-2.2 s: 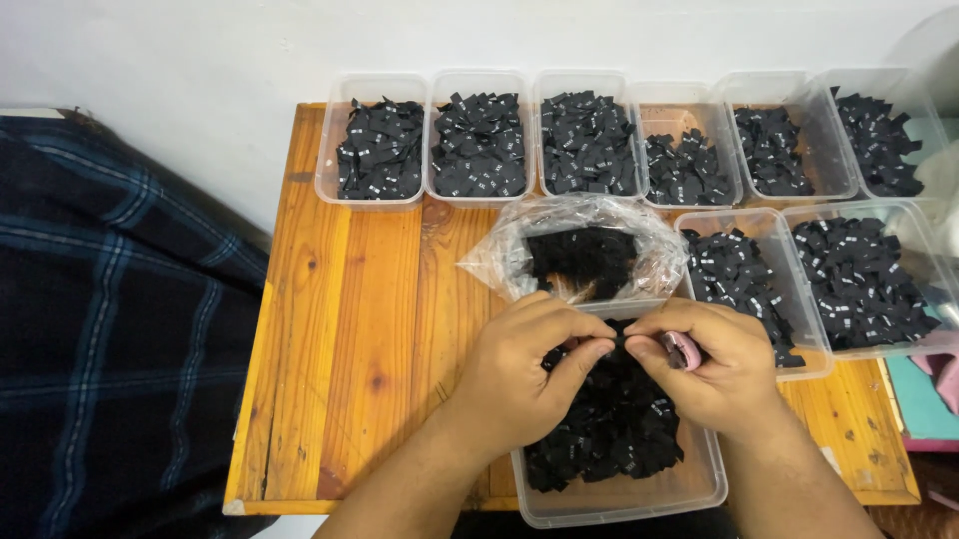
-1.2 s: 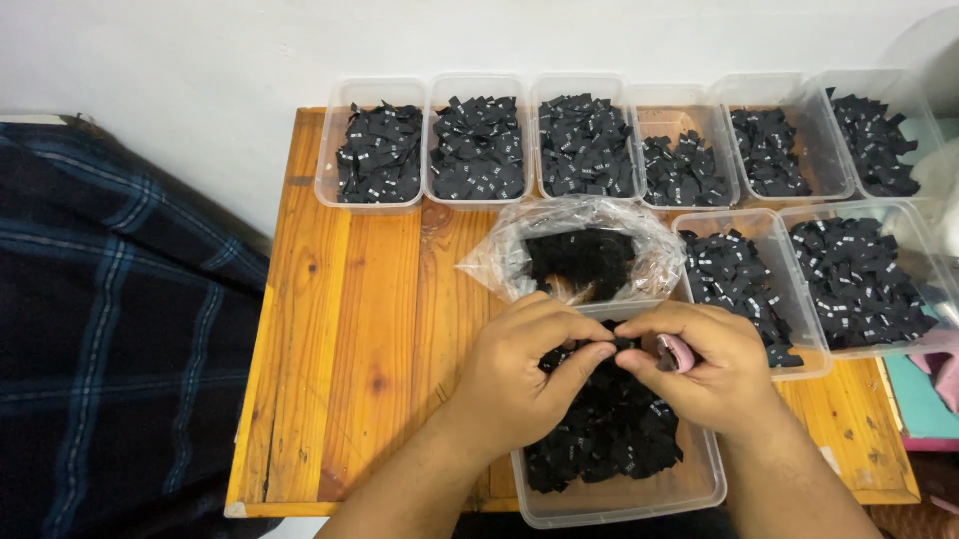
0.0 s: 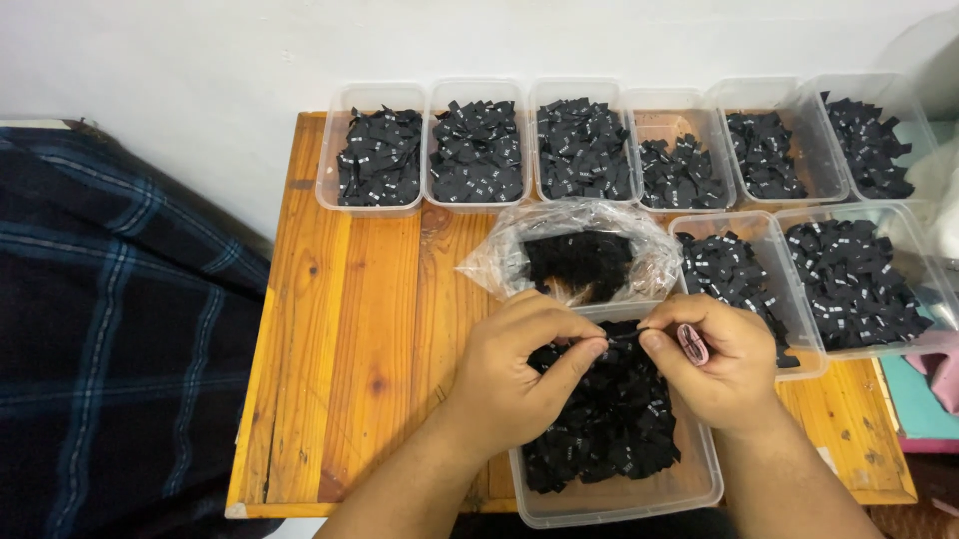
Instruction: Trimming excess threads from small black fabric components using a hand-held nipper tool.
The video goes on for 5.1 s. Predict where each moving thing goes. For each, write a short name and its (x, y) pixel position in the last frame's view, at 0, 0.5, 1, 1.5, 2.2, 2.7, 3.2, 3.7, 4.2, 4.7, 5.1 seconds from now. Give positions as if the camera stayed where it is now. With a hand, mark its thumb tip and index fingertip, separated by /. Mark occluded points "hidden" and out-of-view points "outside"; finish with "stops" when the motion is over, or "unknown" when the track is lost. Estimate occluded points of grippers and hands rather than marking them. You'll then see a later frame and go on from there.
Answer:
pink thread nipper: (692, 344) (676, 353) (671, 355) stops
right hand: (647, 332)/(653, 328) (625, 347)/(633, 340) (622, 350)/(630, 344) stops

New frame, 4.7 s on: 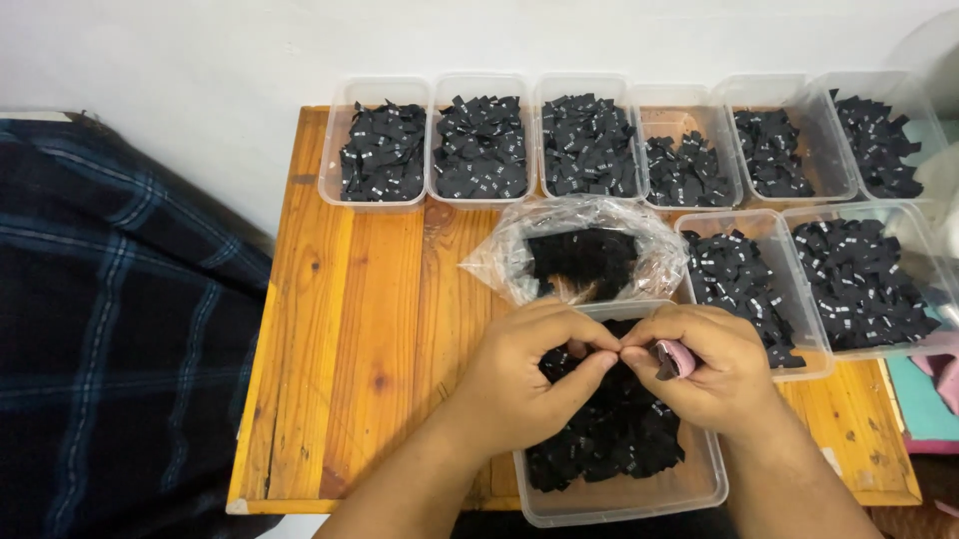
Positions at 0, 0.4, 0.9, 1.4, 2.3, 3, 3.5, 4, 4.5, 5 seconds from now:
small black fabric piece: (619, 350) (619, 349) (617, 350) (615, 340) (615, 340) (615, 341) (614, 340) (614, 339) (614, 343) (612, 331)
left hand: (612, 354)/(618, 352) (612, 354)/(617, 349) (617, 361)/(618, 349) (610, 352)/(615, 339) (609, 349)/(614, 340) (609, 349)/(615, 340) (609, 349)/(614, 340) (608, 348)/(613, 339) (610, 348)/(616, 340) (612, 339)/(612, 318)

